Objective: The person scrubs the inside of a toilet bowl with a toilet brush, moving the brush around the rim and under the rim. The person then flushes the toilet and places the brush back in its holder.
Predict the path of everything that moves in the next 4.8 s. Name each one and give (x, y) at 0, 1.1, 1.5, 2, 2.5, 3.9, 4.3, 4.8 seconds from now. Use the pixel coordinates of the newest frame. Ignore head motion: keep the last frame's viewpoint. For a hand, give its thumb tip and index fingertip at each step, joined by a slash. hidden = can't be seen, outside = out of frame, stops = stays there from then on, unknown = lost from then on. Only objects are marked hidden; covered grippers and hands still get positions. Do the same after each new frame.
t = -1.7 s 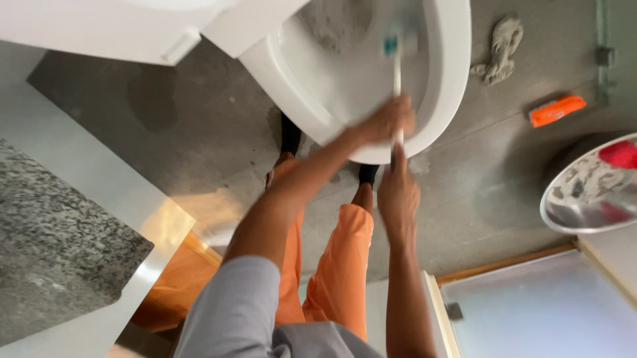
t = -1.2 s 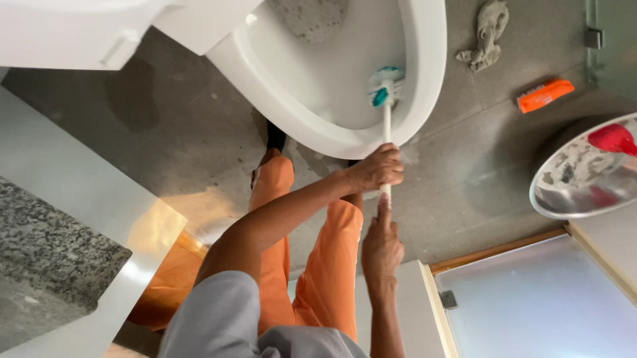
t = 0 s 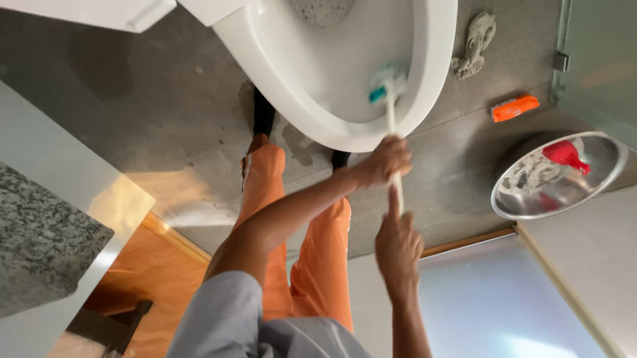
white toilet brush with teal bristles: (392, 139) (329, 65) (321, 82) (373, 121) (389, 139) (346, 144) (329, 106) (376, 127)
left hand: (410, 169)/(396, 172) (311, 54)/(312, 60) (311, 83)/(316, 91) (389, 118)/(389, 123) (410, 144)/(407, 149) (363, 159)/(351, 165) (341, 118)/(339, 111) (370, 158)/(367, 135)
right hand: (390, 218)/(399, 187) (346, 101)/(345, 82) (354, 127)/(349, 108) (418, 155)/(412, 135) (428, 176)/(423, 158) (334, 202)/(349, 178) (333, 155)/(342, 126) (354, 186)/(373, 165)

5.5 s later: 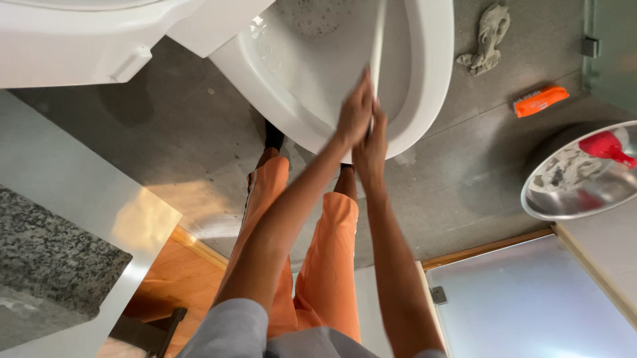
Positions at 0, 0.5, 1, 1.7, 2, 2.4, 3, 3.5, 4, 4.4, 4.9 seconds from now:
white toilet brush with teal bristles: (375, 65) (378, 102) (371, 121) (346, 66) (319, 49) (343, 60) (312, 114) (395, 166) (391, 129) (348, 166) (356, 98)
left hand: (371, 93)/(368, 70) (373, 122)/(366, 97) (369, 145)/(360, 120) (346, 79)/(332, 56) (327, 62)/(309, 44) (331, 126)/(323, 109) (299, 141)/(293, 126) (273, 116)/(263, 100) (320, 119)/(322, 106) (364, 188)/(364, 183) (371, 116)/(366, 120)
right hand: (355, 124)/(373, 103) (354, 149)/(360, 141) (352, 174)/(357, 167) (337, 119)/(341, 106) (323, 104)/(331, 82) (343, 95)/(349, 68) (325, 160)/(325, 119) (417, 207)/(403, 173) (425, 188)/(407, 150) (355, 226)/(356, 196) (345, 165)/(361, 139)

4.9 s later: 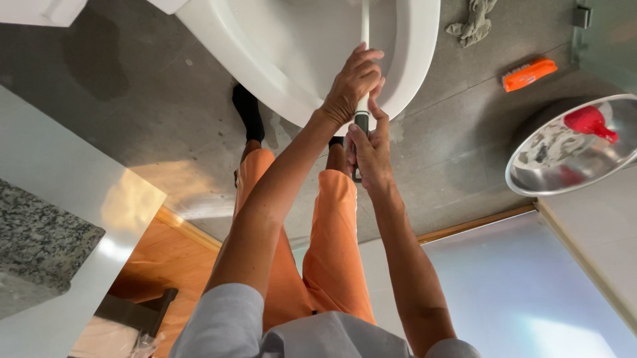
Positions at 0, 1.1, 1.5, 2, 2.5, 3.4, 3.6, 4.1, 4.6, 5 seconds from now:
white toilet brush with teal bristles: (364, 70) (349, 50) (359, 71) (335, 65) (349, 68) (339, 25) (344, 91) (369, 81) (371, 68) (341, 50)
left hand: (377, 91)/(373, 95) (364, 109)/(364, 66) (368, 118)/(372, 89) (351, 104)/(356, 82) (359, 109)/(363, 84) (347, 63)/(350, 40) (354, 117)/(358, 97) (389, 96)/(379, 81) (403, 87)/(384, 69) (376, 79)/(363, 54)
right hand: (353, 138)/(369, 113) (356, 89)/(358, 83) (365, 119)/(369, 103) (343, 116)/(338, 101) (356, 120)/(361, 97) (359, 95)/(362, 55) (372, 145)/(369, 106) (407, 120)/(392, 89) (416, 105)/(388, 73) (389, 98)/(372, 58)

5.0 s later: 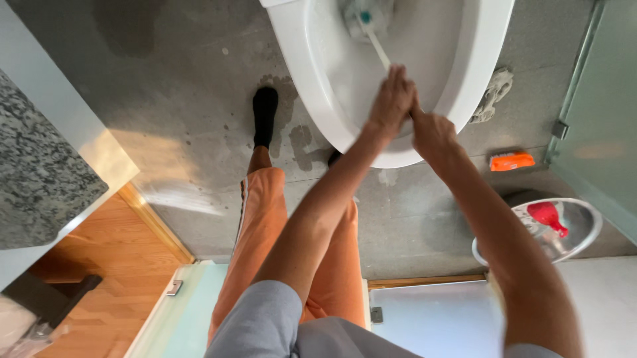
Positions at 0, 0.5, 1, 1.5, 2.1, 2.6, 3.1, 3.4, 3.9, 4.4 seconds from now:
white toilet brush with teal bristles: (390, 68) (390, 52) (373, 77) (382, 49) (387, 54) (387, 25) (399, 37) (384, 49) (384, 34) (413, 8)
left hand: (412, 104)/(408, 78) (385, 79)/(391, 57) (366, 84)/(365, 78) (377, 73)/(370, 62) (379, 70)/(377, 61) (369, 39)/(367, 45) (381, 51)/(373, 65) (372, 66)/(371, 76) (373, 47)/(369, 57) (393, 21)/(380, 9)
right hand: (423, 124)/(419, 83) (390, 112)/(402, 68) (354, 117)/(381, 87) (362, 94)/(377, 69) (377, 111)/(392, 72) (356, 87)/(380, 52) (367, 102)/(393, 62) (371, 116)/(390, 72) (374, 97)/(398, 56) (386, 49)/(399, 34)

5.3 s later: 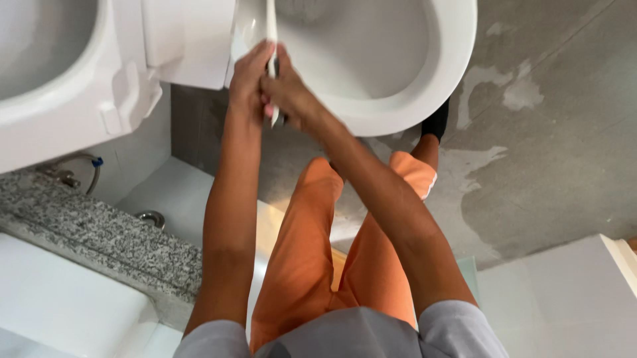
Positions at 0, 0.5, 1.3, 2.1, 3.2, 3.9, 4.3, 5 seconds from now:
white toilet brush with teal bristles: (271, 30) (287, 37) (349, 94) (416, 87) (393, 117) (364, 58) (414, 77) (380, 90)
left hand: (269, 57)/(277, 57) (287, 53)/(292, 48) (347, 138)/(356, 139) (291, 146)/(301, 134) (402, 145)/(382, 120) (374, 88)/(352, 74) (407, 126)/(393, 100) (381, 121)/(370, 107)
right hand: (262, 91)/(280, 53) (283, 92)/(298, 54) (384, 153)/(364, 103) (465, 165)/(431, 117) (382, 187)/(397, 162) (366, 131)/(366, 121) (389, 157)/(391, 153) (367, 164)/(370, 157)

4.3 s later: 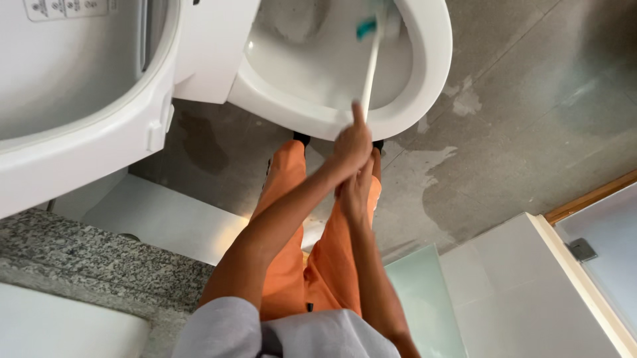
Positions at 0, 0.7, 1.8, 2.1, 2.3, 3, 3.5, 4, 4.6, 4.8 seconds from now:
white toilet brush with teal bristles: (367, 94) (340, 105) (353, 138) (358, 80) (363, 101) (345, 60) (287, 76) (287, 20) (309, 23) (308, 22)
left hand: (363, 136)/(350, 113) (341, 132)/(330, 119) (351, 157)/(344, 146) (359, 109)/(351, 103) (362, 124)/(353, 118) (354, 80)/(343, 73) (299, 84)/(308, 85) (296, 23)/(300, 35) (318, 18)/(326, 25) (314, 31)/(319, 42)
right hand: (351, 164)/(352, 160) (332, 171)/(334, 164) (332, 191)/(335, 183) (344, 150)/(349, 141) (345, 164)/(350, 154) (341, 125)/(347, 111) (304, 137)/(309, 106) (287, 51)/(289, 37) (315, 31)/(314, 30) (310, 58)/(312, 39)

